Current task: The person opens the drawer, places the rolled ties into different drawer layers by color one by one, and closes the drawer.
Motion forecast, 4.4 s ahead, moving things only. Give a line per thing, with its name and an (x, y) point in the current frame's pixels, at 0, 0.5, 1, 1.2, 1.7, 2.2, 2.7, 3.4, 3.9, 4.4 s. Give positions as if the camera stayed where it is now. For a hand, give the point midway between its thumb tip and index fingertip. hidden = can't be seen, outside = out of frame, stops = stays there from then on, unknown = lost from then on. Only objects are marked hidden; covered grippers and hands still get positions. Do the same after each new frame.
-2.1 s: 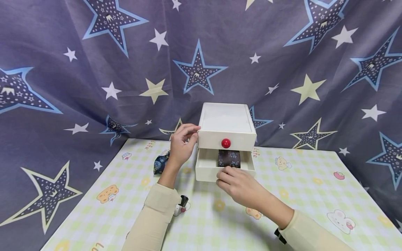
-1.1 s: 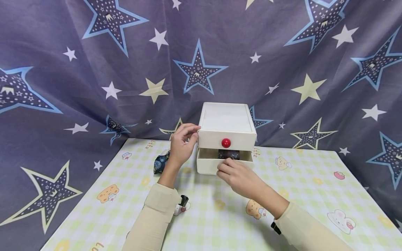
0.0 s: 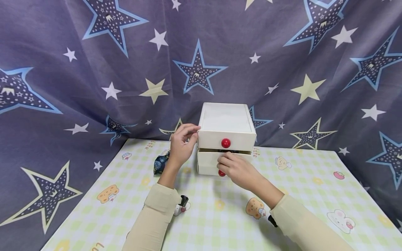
right hand: (215, 165) (216, 163) (216, 162) (216, 162) (216, 163) (218, 162) (226, 150) (245, 135) stops

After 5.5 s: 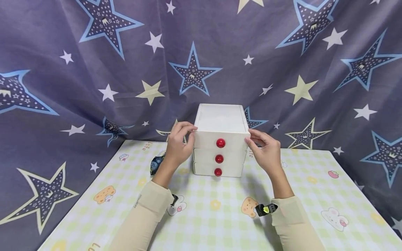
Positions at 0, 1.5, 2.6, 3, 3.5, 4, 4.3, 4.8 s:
left hand: (190, 130) (211, 180) (215, 176) (215, 176) (215, 175) (215, 178) (215, 180) (215, 183)

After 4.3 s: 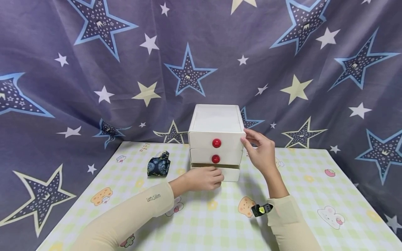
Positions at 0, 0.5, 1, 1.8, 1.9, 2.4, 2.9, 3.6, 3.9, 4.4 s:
white drawer with red knob: (215, 174) (215, 176) (216, 178) (215, 182) (215, 182) (216, 183) (215, 184) (216, 186) stops
left hand: (212, 180) (211, 183) (211, 186) (211, 191) (212, 192) (211, 193) (213, 194) (212, 198) stops

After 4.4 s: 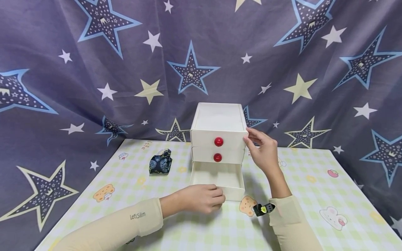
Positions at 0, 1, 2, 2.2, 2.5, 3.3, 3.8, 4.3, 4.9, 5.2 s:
left hand: (213, 199) (213, 207) (213, 214) (213, 215) (213, 214) (212, 204) (199, 186) (180, 173) (166, 165) (162, 165)

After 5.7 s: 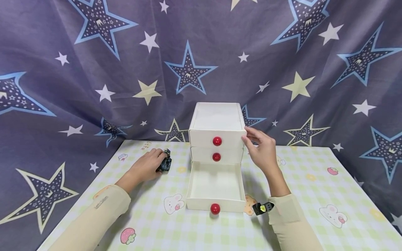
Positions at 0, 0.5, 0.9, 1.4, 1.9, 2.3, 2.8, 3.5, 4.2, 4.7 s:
rolled dark blue patterned tie: (163, 163) (165, 161) (166, 158) (167, 153) (175, 154) (180, 157) (190, 162) (207, 174) (215, 179) (218, 179)
left hand: (160, 164) (160, 160) (162, 160) (164, 153) (170, 153) (174, 153) (184, 158) (201, 170) (210, 173) (214, 174)

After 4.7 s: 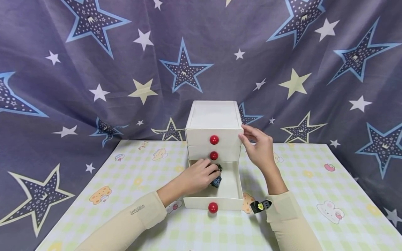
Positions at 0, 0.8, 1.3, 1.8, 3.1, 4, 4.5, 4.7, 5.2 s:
left hand: (211, 173) (210, 176) (214, 182) (213, 182) (212, 187) (214, 203) (213, 210) stops

